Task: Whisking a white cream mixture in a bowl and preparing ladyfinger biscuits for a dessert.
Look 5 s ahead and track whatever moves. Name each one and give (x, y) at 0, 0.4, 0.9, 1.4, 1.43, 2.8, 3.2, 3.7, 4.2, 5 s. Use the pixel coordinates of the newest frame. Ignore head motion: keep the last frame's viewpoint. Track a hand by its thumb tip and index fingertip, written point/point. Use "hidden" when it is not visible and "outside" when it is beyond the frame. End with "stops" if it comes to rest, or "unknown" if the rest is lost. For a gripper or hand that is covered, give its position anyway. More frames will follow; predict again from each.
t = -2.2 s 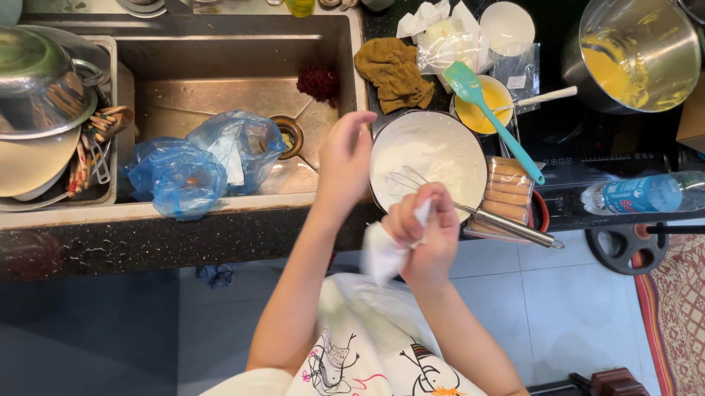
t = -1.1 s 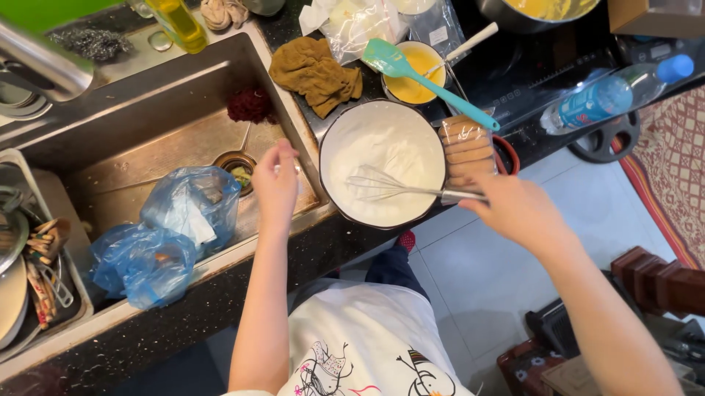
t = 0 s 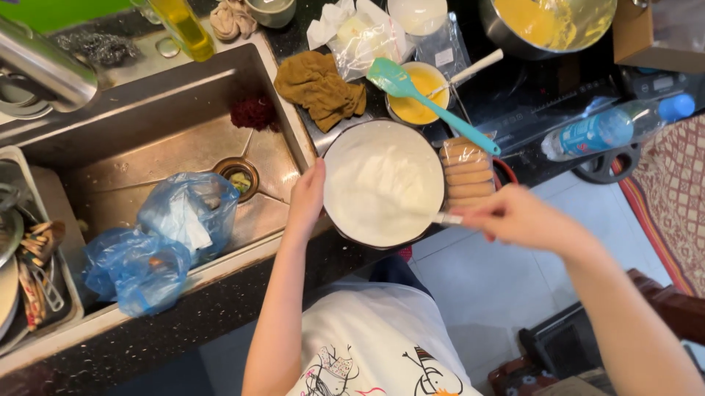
metal balloon whisk: (441, 218) (418, 224) (429, 224) (455, 178) (460, 190) (432, 232) (421, 230) (451, 192) (461, 198) (413, 250)
white dark-rimmed bowl of cream: (382, 184) (383, 182) (379, 182) (377, 184) (376, 186) (378, 186) (376, 186) (380, 190) (379, 185) (372, 197)
left hand: (317, 160)/(331, 165) (319, 159)/(336, 167) (315, 161)/(325, 159) (315, 164)/(324, 169) (315, 164)/(322, 168) (317, 162)/(324, 158) (313, 161)/(321, 162) (318, 168)/(324, 169) (318, 167)/(326, 169) (310, 170)/(316, 165)
right hand: (461, 231)/(448, 226) (442, 235)/(429, 223) (451, 239)/(478, 244) (478, 202)/(478, 205) (478, 205)/(481, 208) (449, 246)/(442, 241) (450, 239)/(441, 240) (472, 211)/(465, 212) (473, 231)/(472, 230) (433, 264)/(457, 281)

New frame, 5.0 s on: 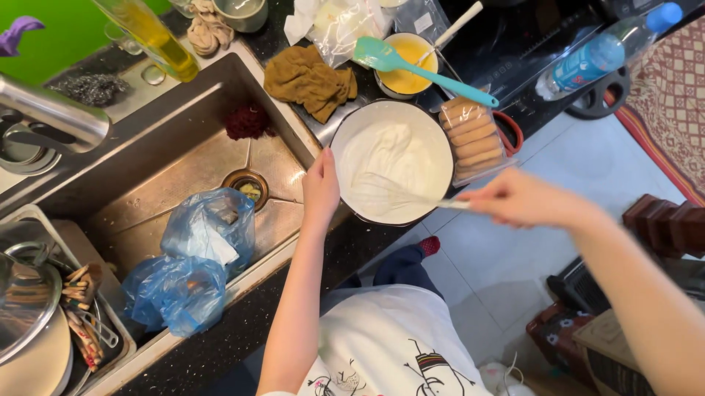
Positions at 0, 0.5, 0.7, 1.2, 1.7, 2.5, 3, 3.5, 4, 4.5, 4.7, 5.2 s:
metal balloon whisk: (443, 204) (442, 153) (475, 168) (456, 171) (478, 171) (459, 176) (442, 200) (448, 192) (458, 158) (442, 203) (448, 196) (450, 184)
left hand: (327, 148)/(330, 144) (330, 145)/(335, 145) (327, 145)/(332, 147) (320, 150)/(327, 152) (323, 154)/(333, 158) (327, 147)/(336, 162) (325, 147)/(335, 157) (324, 148)/(334, 158) (325, 148)/(335, 158) (325, 148)/(336, 159) (325, 149)/(335, 168) (323, 149)/(335, 160)
right hand: (469, 208)/(495, 219) (457, 167)/(444, 160) (499, 162)/(499, 163) (501, 180)/(479, 176) (513, 172)/(488, 152) (477, 165)/(489, 186) (464, 196)/(465, 216) (485, 201)/(485, 219) (487, 180)/(491, 164) (464, 200)/(465, 222) (488, 196)/(485, 216) (479, 182)/(467, 181)

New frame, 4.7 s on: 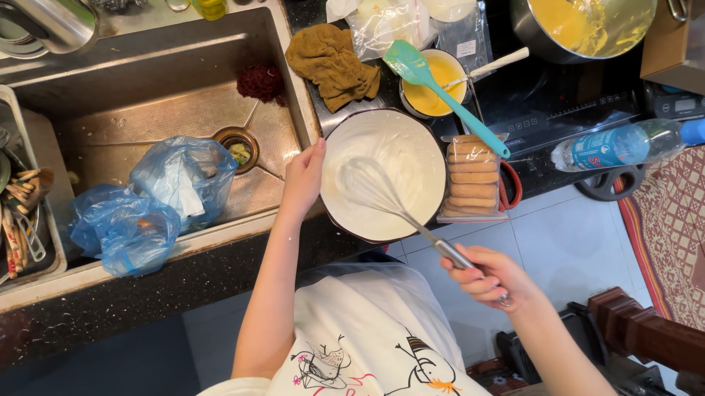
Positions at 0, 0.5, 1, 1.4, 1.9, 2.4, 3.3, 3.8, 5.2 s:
metal balloon whisk: (425, 233) (430, 223) (415, 217) (448, 182) (423, 220) (455, 163) (429, 220) (437, 194) (444, 211)
left hand: (322, 142)/(327, 164) (320, 142)/(330, 156) (320, 141)/(330, 143) (320, 139)/(331, 144) (323, 138)/(333, 144) (323, 142)/(334, 148) (323, 141)/(331, 144) (322, 138)/(330, 139) (322, 140)/(329, 150)
right hand: (463, 248)/(453, 266) (458, 233)/(447, 226) (442, 216)/(444, 217) (461, 216)/(462, 220) (437, 226)/(432, 228) (472, 179)/(466, 170) (470, 215)/(468, 219) (453, 209)/(450, 205) (466, 223)/(463, 219)

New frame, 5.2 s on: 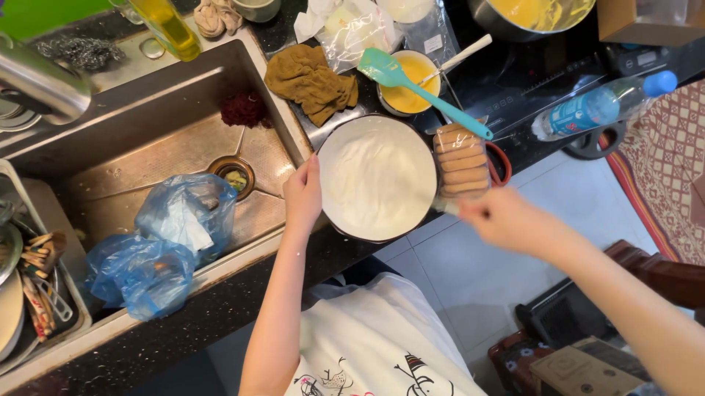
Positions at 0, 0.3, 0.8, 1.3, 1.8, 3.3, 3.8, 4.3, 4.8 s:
metal balloon whisk: (444, 205) (456, 204) (474, 205) (452, 204) (452, 184) (456, 209) (470, 199) (462, 179) (458, 218)
right hand: (467, 212)/(463, 208) (487, 201)/(482, 196) (489, 208)/(481, 202) (474, 209)/(471, 215) (468, 209)/(461, 211) (483, 205)/(487, 209) (489, 199)/(496, 204) (480, 194)/(497, 203) (478, 209)/(473, 212)

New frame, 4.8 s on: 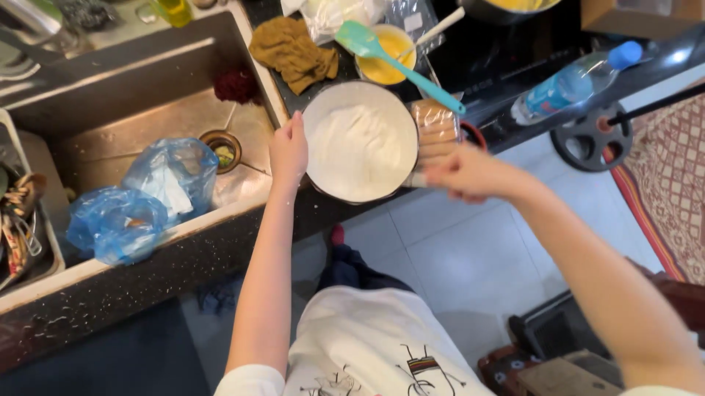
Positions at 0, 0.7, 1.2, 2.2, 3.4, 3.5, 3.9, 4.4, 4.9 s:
metal balloon whisk: (415, 179) (397, 169) (402, 167) (402, 167) (440, 107) (453, 109) (466, 126) (466, 133) (466, 134)
white dark-rimmed bowl of cream: (359, 142) (359, 144) (360, 136) (360, 136) (360, 136) (360, 136) (364, 133) (372, 113) (372, 112)
crumpled white tissue: hidden hidden (361, 220) (312, 338) (284, 194) (287, 191) hidden hidden hidden
left hand: (298, 114)/(304, 136) (299, 121)/(304, 141) (320, 194)/(349, 174) (261, 233)/(219, 229) (281, 156)/(290, 159) (286, 150)/(299, 155) (323, 160)/(327, 144) (348, 126)/(334, 107) (345, 122)/(337, 104)
right hand: (434, 171)/(432, 177) (415, 170)/(408, 169) (373, 241)/(373, 210) (340, 334)/(315, 328) (495, 114)/(485, 120) (521, 119)/(508, 127) (520, 137)/(509, 144) (508, 146)/(499, 148) (506, 147)/(498, 149)

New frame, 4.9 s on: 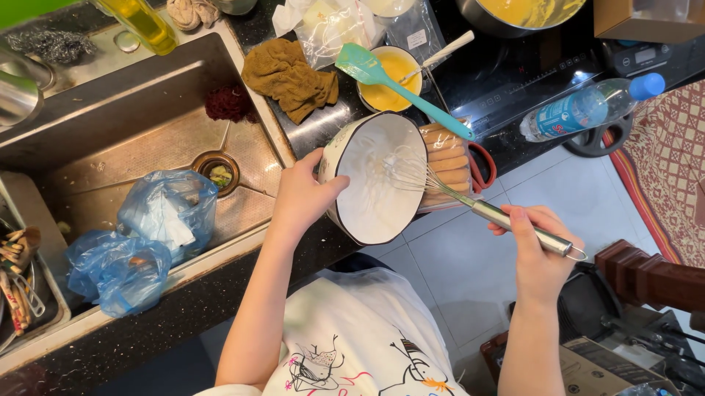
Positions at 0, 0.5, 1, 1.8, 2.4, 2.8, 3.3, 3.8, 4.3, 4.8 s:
metal balloon whisk: (476, 205) (469, 208) (407, 174) (419, 188) (382, 198) (409, 193) (450, 197) (373, 196) (431, 181) (444, 164)
white dark-rimmed bowl of cream: (373, 178) (370, 176) (359, 176) (360, 173) (360, 173) (359, 173) (360, 173) (359, 172) (360, 171) (366, 174)
left hand: (344, 181)/(333, 155) (336, 175)/(325, 153) (314, 180)/(318, 182) (311, 172)/(321, 181) (316, 172)/(308, 154) (313, 173)/(310, 156) (314, 173)/(313, 162) (312, 170)/(309, 156) (305, 163)/(306, 151) (301, 172)/(307, 163)
right hand: (516, 210)/(507, 208) (513, 212)/(503, 211) (422, 170)/(425, 165) (454, 172)/(457, 174) (398, 187)/(401, 185) (435, 175)/(434, 184) (531, 162)/(525, 184) (418, 208)/(414, 191) (451, 188)/(449, 183) (455, 170)/(445, 162)

